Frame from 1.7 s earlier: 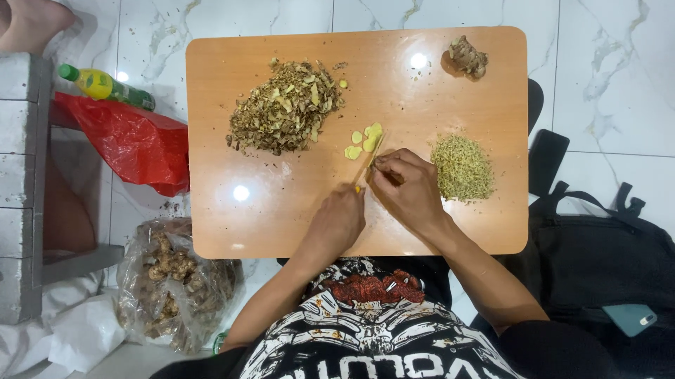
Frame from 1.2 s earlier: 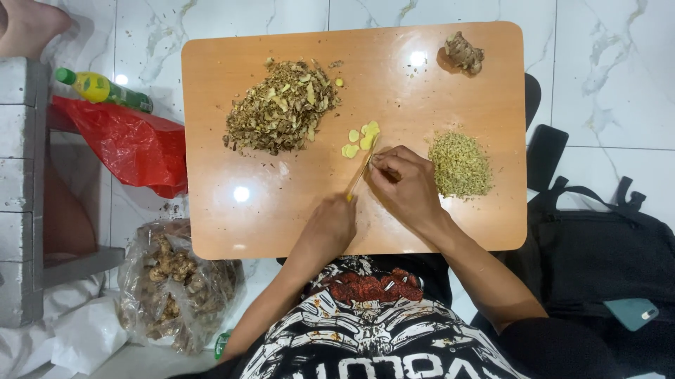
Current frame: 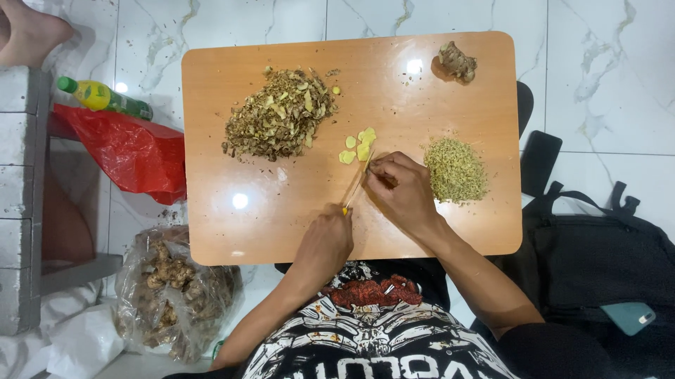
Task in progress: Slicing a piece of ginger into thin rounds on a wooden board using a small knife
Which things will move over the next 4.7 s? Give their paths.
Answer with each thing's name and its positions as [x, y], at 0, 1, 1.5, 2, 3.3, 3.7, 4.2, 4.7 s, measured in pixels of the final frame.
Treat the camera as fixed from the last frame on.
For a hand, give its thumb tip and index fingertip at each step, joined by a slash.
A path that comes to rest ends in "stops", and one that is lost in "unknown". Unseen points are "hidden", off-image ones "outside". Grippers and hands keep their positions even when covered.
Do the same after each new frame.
small knife with yellow handle: [354, 193] [342, 207] [350, 200] [351, 199] [349, 198] [352, 195] [354, 194] [357, 183]
left hand: [351, 214]/[341, 228] [337, 241]/[329, 244] [347, 223]/[338, 235] [347, 221]/[338, 233] [346, 219]/[339, 232] [351, 216]/[340, 230] [349, 214]/[341, 226] [353, 205]/[345, 219]

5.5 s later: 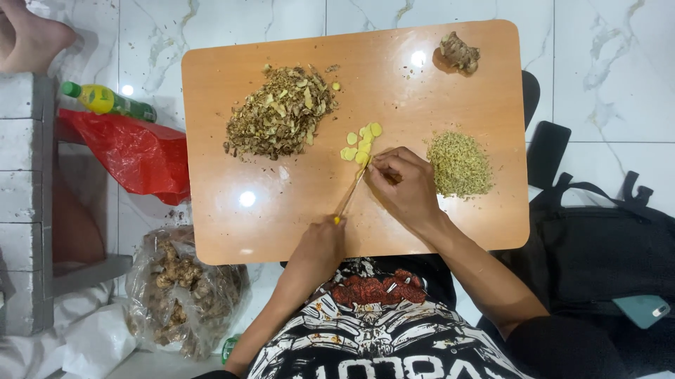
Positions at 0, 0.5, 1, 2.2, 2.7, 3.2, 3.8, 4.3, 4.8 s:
small knife with yellow handle: [347, 200] [353, 187] [357, 186] [346, 188] [355, 189] [357, 188] [359, 187] [361, 188] [377, 162]
left hand: [348, 233]/[342, 237] [348, 211]/[343, 218] [353, 211]/[346, 220] [344, 213]/[337, 218] [350, 214]/[340, 221] [354, 214]/[344, 222] [354, 211]/[347, 218] [356, 212]/[348, 220] [373, 187]/[363, 199]
right hand: [371, 168]/[373, 170] [370, 167]/[373, 168] [370, 168]/[373, 171] [372, 170]/[377, 173] [384, 160]/[384, 153] [380, 165]/[382, 159] [378, 164]/[379, 163] stops

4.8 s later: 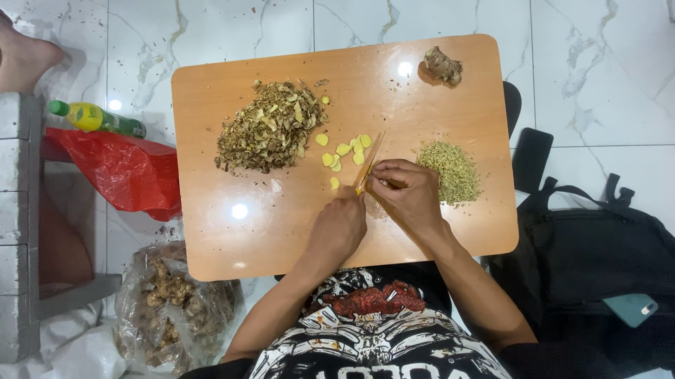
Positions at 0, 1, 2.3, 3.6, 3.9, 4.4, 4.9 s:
small knife with yellow handle: [367, 173] [347, 208] [353, 200] [366, 181] [356, 203] [347, 194] [350, 197]
left hand: [364, 198]/[355, 209] [343, 233]/[339, 246] [351, 228]/[343, 240] [365, 208]/[357, 218] [356, 227]/[342, 245] [349, 218]/[337, 241] [346, 222]/[334, 231]
right hand: [372, 178]/[372, 177] [372, 176]/[373, 171] [366, 177]/[366, 177] [372, 177]/[372, 177] [378, 177]/[379, 176] [370, 168]/[373, 159] [377, 170]/[366, 173]

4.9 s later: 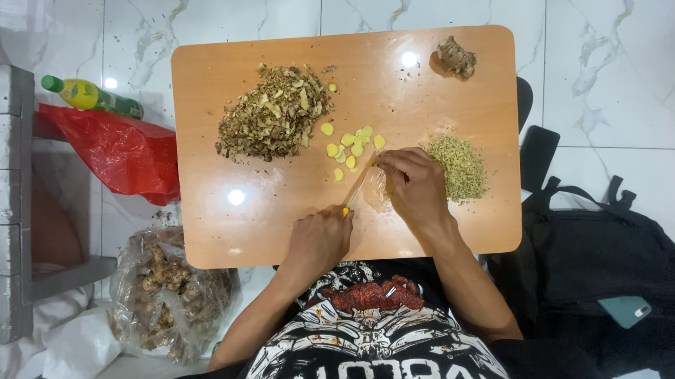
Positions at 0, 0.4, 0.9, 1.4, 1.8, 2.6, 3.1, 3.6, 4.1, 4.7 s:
small knife with yellow handle: [356, 189] [358, 192] [357, 194] [357, 191] [358, 189] [358, 184] [354, 192] [354, 191] [338, 185] [336, 138]
left hand: [351, 215]/[338, 224] [353, 219]/[338, 229] [350, 219]/[336, 226] [351, 217]/[337, 224] [352, 212]/[337, 223] [354, 210]/[341, 219] [347, 217]/[333, 223] [349, 215]/[335, 223] [333, 212]/[318, 215] [331, 171]/[319, 155]
right hand: [386, 164]/[375, 166] [382, 162]/[376, 166] [378, 162]/[376, 165] [375, 164]/[376, 168] [376, 166]/[374, 170] [375, 165]/[374, 168] [371, 164]/[372, 170] [369, 161]/[371, 166] [370, 159]/[367, 155] [364, 160]/[364, 152]

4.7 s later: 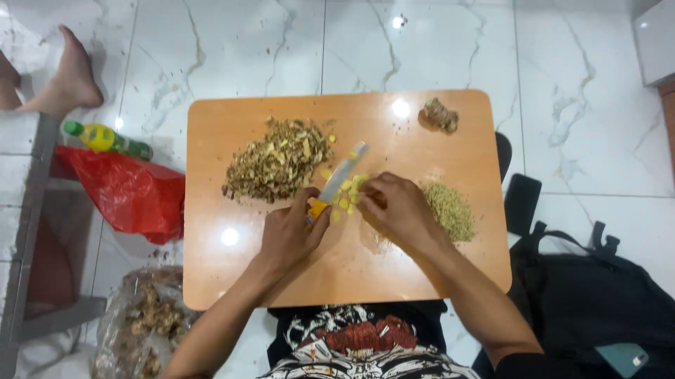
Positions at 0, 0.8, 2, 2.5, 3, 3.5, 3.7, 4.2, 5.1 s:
small knife with yellow handle: [334, 183] [303, 178] [298, 241] [300, 213] [343, 231] [350, 225] stops
small stack of ginger slices: hidden hidden [370, 187] [356, 199] [368, 211] [371, 208] stops
left hand: [329, 213]/[318, 199] [295, 207]/[288, 195] [294, 250]/[281, 255] [287, 226]/[284, 225] [327, 252]/[332, 226] [332, 247]/[338, 220] [336, 243]/[342, 219] [333, 253]/[342, 231] [342, 253]/[351, 232]
right hand: [359, 203]/[360, 196] [350, 194]/[345, 192] [368, 188]/[363, 182] [359, 210]/[363, 203] [374, 227]/[372, 222] [369, 215]/[371, 214] [370, 216]/[371, 214] [374, 215]/[374, 214] [375, 213]/[375, 212]

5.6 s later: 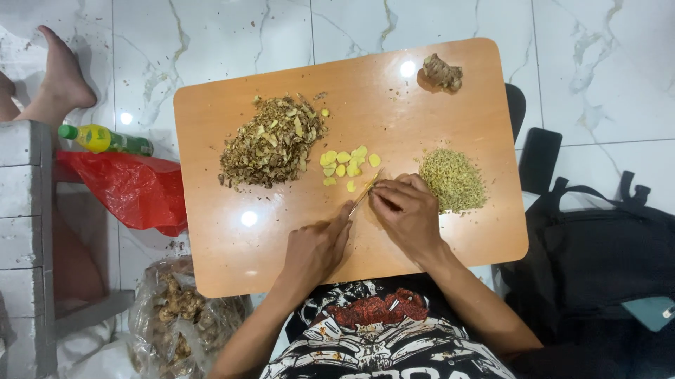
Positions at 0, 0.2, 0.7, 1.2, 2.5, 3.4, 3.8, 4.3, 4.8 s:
small knife with yellow handle: [360, 197] [355, 205] [361, 196] [356, 208] [359, 208] [362, 206] [358, 214] [349, 221] [330, 214]
small stack of ginger slices: [372, 186] [373, 186] [372, 188] [373, 187] [375, 189] [375, 190] [374, 196] [374, 206] [365, 187]
left hand: [350, 226]/[355, 207] [345, 234]/[352, 213] [353, 223]/[357, 204] [344, 239]/[353, 220] [348, 235]/[356, 217] [353, 230]/[358, 215] [343, 238]/[357, 222] [323, 237]/[343, 223] [309, 240]/[319, 228]
right hand: [373, 195]/[372, 194] [371, 198]/[371, 195] [371, 197]/[371, 195] [372, 198]/[372, 196] [375, 197]/[374, 196] [379, 196]/[378, 195] [387, 196]/[386, 192] [367, 216]/[362, 203] [374, 193]/[363, 184]

